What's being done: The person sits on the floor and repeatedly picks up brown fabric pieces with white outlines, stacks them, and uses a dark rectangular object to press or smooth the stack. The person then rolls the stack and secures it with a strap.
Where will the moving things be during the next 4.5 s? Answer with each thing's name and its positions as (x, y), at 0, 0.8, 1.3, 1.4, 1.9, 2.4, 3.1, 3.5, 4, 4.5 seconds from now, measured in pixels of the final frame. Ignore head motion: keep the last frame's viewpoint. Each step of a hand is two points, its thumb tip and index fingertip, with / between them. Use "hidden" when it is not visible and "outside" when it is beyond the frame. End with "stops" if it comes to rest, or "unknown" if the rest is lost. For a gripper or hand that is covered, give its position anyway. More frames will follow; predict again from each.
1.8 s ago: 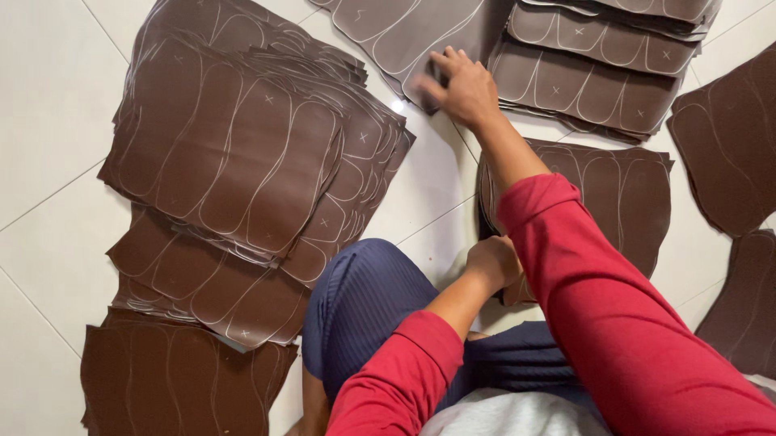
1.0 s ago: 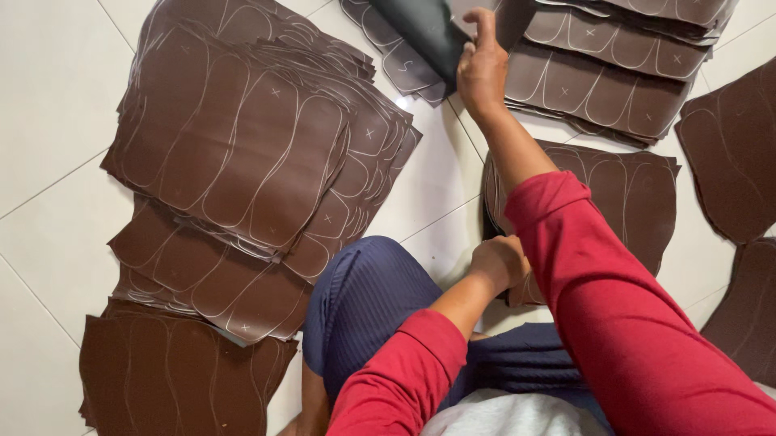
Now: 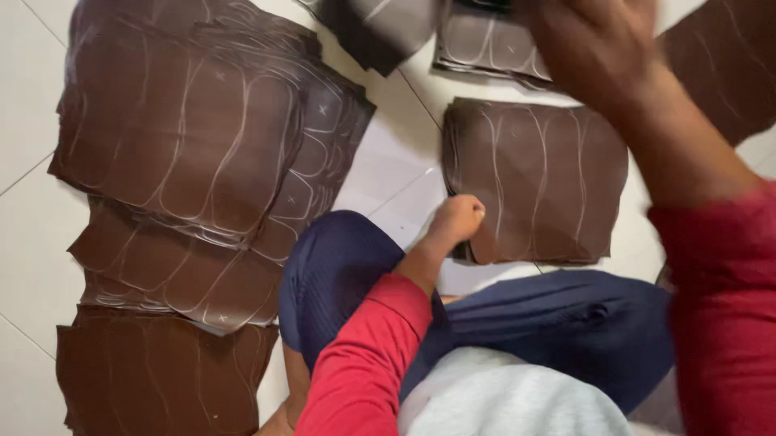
brown sheet marked S: (449, 86) (545, 209) (544, 207) (543, 195) (544, 184) (562, 183) (529, 181) (525, 180) stops
brown sheet marked 8: (764, 269) (764, 269) (764, 269) (764, 269) (764, 269) (764, 269) (764, 269) (764, 269) (744, 278) (732, 281)
left hand: (484, 210)/(482, 209) (478, 196)/(462, 197) (469, 193)/(457, 202) (468, 194)/(457, 202) (478, 204)/(465, 203) (480, 207)/(468, 180) (455, 180)/(450, 171) (457, 184)/(450, 180) (454, 203)/(444, 177) (454, 203)/(443, 178)

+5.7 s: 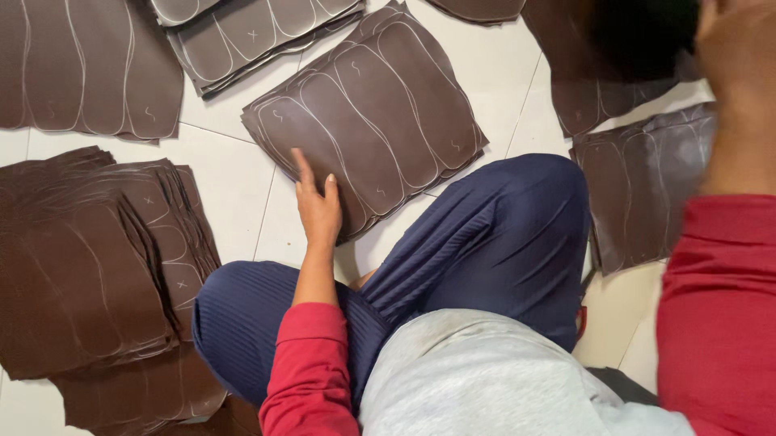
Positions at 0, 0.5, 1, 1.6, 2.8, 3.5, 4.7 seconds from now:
brown sheet marked 8: (643, 36) hidden hidden (369, 121) stops
left hand: (331, 178)/(294, 152) (332, 170)/(322, 154) (301, 158)/(327, 155) (307, 154)/(327, 167) (311, 161)/(325, 185) (318, 167)/(315, 164) (322, 170)/(293, 158)

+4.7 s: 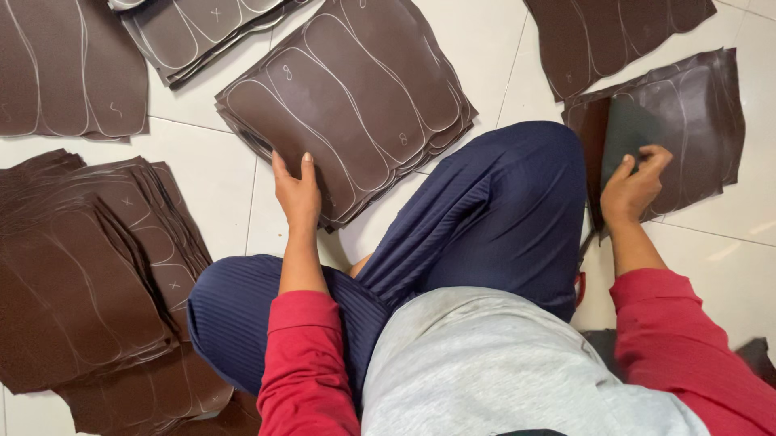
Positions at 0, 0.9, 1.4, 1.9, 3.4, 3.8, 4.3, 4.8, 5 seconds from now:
glossy brown outlined sheet: (661, 136) (706, 148) (652, 124) (511, 63) (331, 106) (347, 98) (343, 104) stops
left hand: (307, 155)/(275, 145) (310, 156)/(280, 147) (311, 153)/(264, 128) (297, 138)/(298, 127) (308, 144)/(308, 156) (313, 149)/(307, 159) (309, 148)/(307, 159) (294, 150)/(295, 158) (293, 154)/(251, 147)
right hand: (625, 161)/(631, 155) (691, 138)/(702, 141) unknown

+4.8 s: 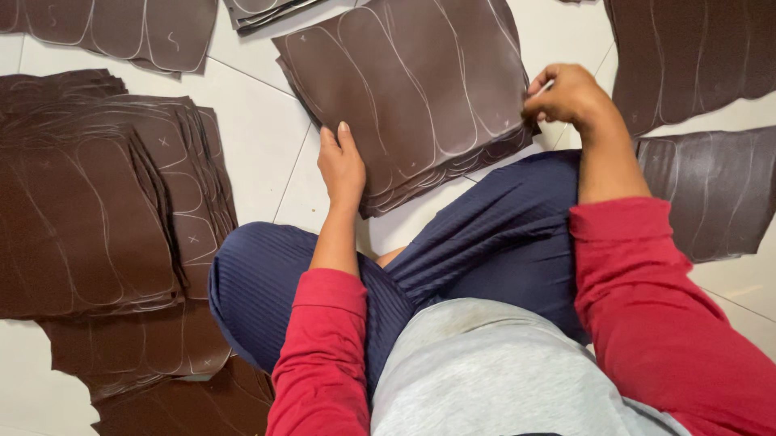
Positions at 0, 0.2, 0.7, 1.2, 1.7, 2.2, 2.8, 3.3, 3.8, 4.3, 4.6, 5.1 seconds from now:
bundle of brown outlined sheets: hidden hidden (412, 88) (426, 85) (428, 72) (442, 73) (494, 80) outside outside outside outside outside
left hand: (345, 126)/(341, 134) (344, 130)/(302, 113) (364, 122)/(330, 116) (392, 127)/(375, 133) (398, 144)/(372, 96) (411, 146)/(374, 106) (402, 123)/(350, 92) (344, 135)/(295, 124) (345, 139)/(300, 125) (347, 141)/(302, 128) (347, 141)/(303, 128) (345, 141)/(312, 125)
right hand: (528, 112)/(532, 99) (529, 129)/(532, 113) (487, 99)/(499, 63) (442, 128)/(437, 82) (388, 115)/(409, 119) (391, 122)/(420, 125) (500, 83)/(508, 73) unknown

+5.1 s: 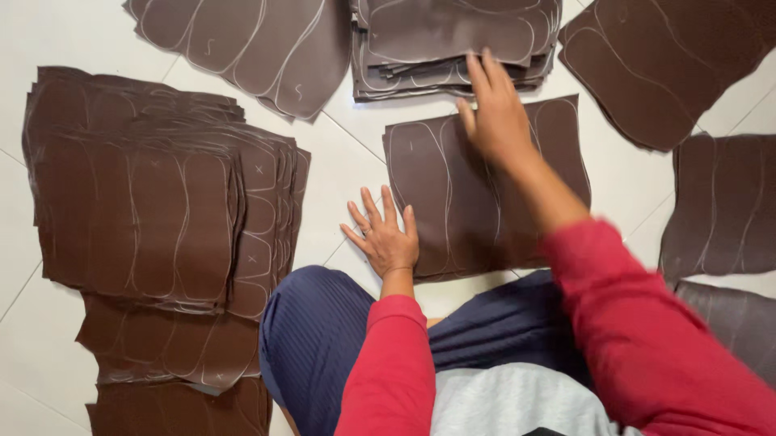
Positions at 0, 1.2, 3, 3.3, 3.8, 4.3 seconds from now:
brown sheet marked I: (483, 191) (504, 189) (548, 243) (548, 243) (548, 243) hidden
brown sheets marked O: (661, 61) (661, 61) (710, 167) (481, 273) (521, 208) (485, 181)
left hand: (409, 210)/(383, 188) (397, 203)/(390, 184) (427, 216)/(411, 192) (376, 189)/(400, 182) (439, 198)/(422, 179) (432, 220)/(408, 214)
right hand: (458, 101)/(472, 51) (469, 236)/(483, 237) (707, 128)/(712, 128) (588, 241)/(571, 239) (654, 183)/(636, 174) (572, 170)/(590, 145)

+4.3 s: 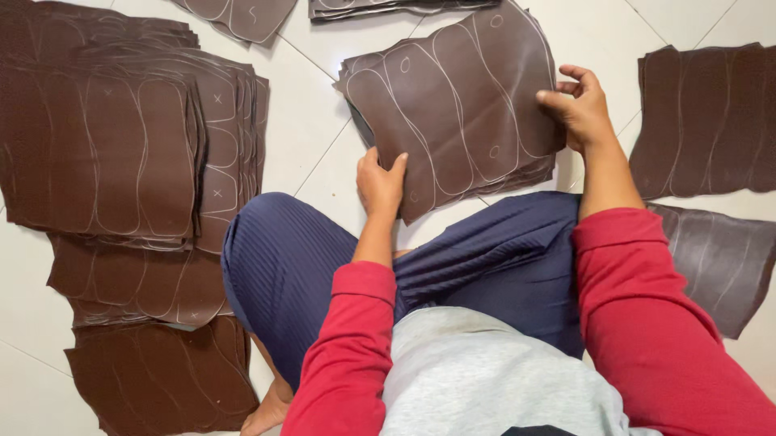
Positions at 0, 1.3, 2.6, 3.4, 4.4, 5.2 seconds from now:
brown sheets marked S: (240, 17) (240, 17) outside outside (447, 162) (468, 126)
left hand: (401, 156)/(379, 152) (380, 152)/(372, 156) (287, 25)/(257, 22) outside (500, 203)/(501, 222) (391, 162)/(360, 143)
right hand: (540, 99)/(559, 74) (538, 106)/(552, 105) (493, 176)/(513, 105) (497, 169)/(518, 105) (516, 132)/(536, 70) (528, 127)/(560, 102)

